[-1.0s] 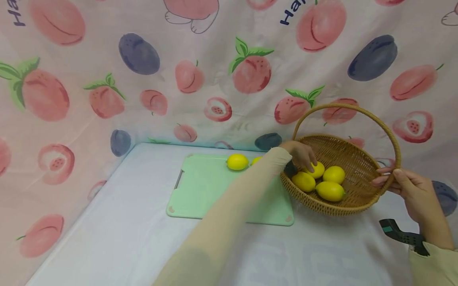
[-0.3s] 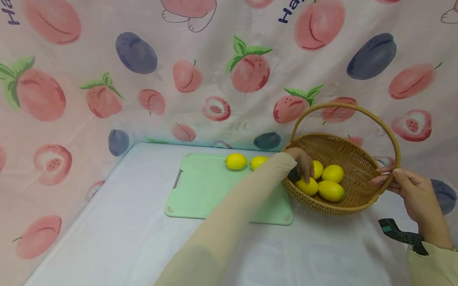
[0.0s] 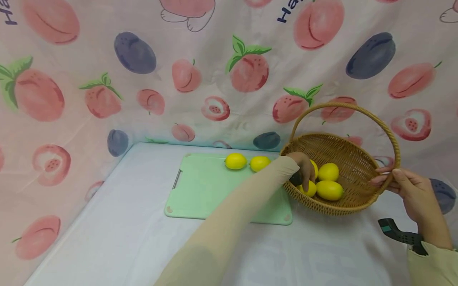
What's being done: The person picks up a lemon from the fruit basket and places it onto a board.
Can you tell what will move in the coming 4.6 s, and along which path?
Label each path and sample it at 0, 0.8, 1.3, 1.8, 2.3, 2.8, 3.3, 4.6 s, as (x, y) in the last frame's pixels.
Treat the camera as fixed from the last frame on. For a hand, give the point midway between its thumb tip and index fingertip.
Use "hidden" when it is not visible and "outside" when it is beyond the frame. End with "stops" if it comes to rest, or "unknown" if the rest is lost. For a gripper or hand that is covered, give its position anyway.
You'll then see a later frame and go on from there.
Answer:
yellow lemon: (308, 188) (312, 188) (312, 189) (314, 188) (318, 183) (323, 174) (319, 164) (263, 144)
left hand: (313, 187) (315, 183) (318, 187) (319, 184) (324, 180) (326, 171) (321, 161) (263, 142)

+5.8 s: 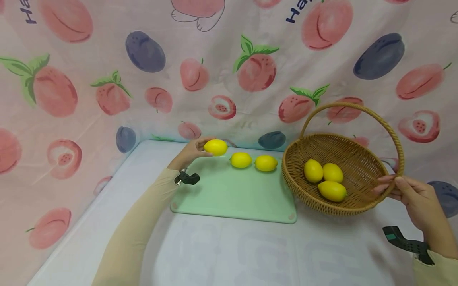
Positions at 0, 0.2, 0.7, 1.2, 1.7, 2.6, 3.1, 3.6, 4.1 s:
yellow lemon: (215, 147) (213, 150) (211, 159) stops
left hand: (217, 146) (214, 149) (212, 158) (209, 160) (208, 160) (206, 157) unknown
right hand: (385, 181) (385, 181) (385, 180) (386, 181) (386, 179) (384, 172) (386, 167) (385, 169) (385, 171)

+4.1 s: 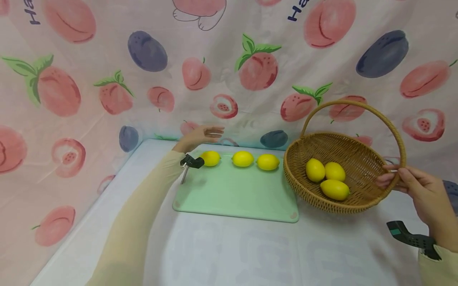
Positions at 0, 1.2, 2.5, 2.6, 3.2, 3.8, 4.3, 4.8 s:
left hand: (223, 135) (316, 142) (338, 183) (337, 183) (333, 186) (331, 191) (334, 193) (337, 195)

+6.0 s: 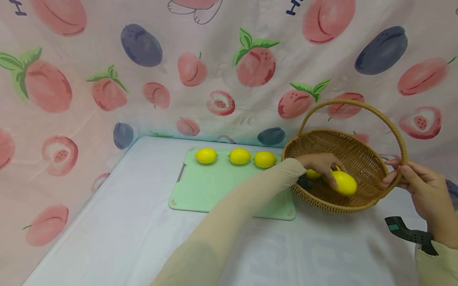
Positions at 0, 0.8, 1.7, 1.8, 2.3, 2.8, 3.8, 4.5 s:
yellow lemon: (343, 183) (341, 160) (293, 145) (286, 146) (266, 157) (259, 170) (264, 179) (263, 180)
left hand: (343, 180) (342, 159) (293, 144) (287, 145) (266, 156) (260, 168) (264, 177) (263, 179)

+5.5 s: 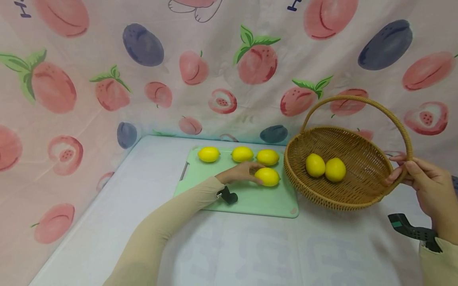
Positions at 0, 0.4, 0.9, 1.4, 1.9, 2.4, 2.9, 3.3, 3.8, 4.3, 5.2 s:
left hand: (266, 175) (266, 173) (266, 172) (267, 174) (267, 174) (268, 173) (268, 175) (268, 175) (266, 167) (277, 147) (322, 138)

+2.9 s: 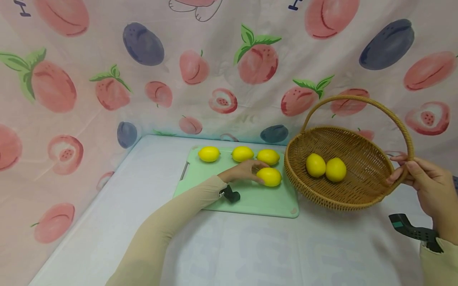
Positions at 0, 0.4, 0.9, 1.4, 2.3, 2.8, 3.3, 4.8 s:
left hand: (268, 175) (268, 175) (266, 167) (277, 147) (322, 138) (334, 148) (327, 156) (322, 169)
right hand: (399, 161) (399, 161) (398, 161) (396, 162) (393, 165) stops

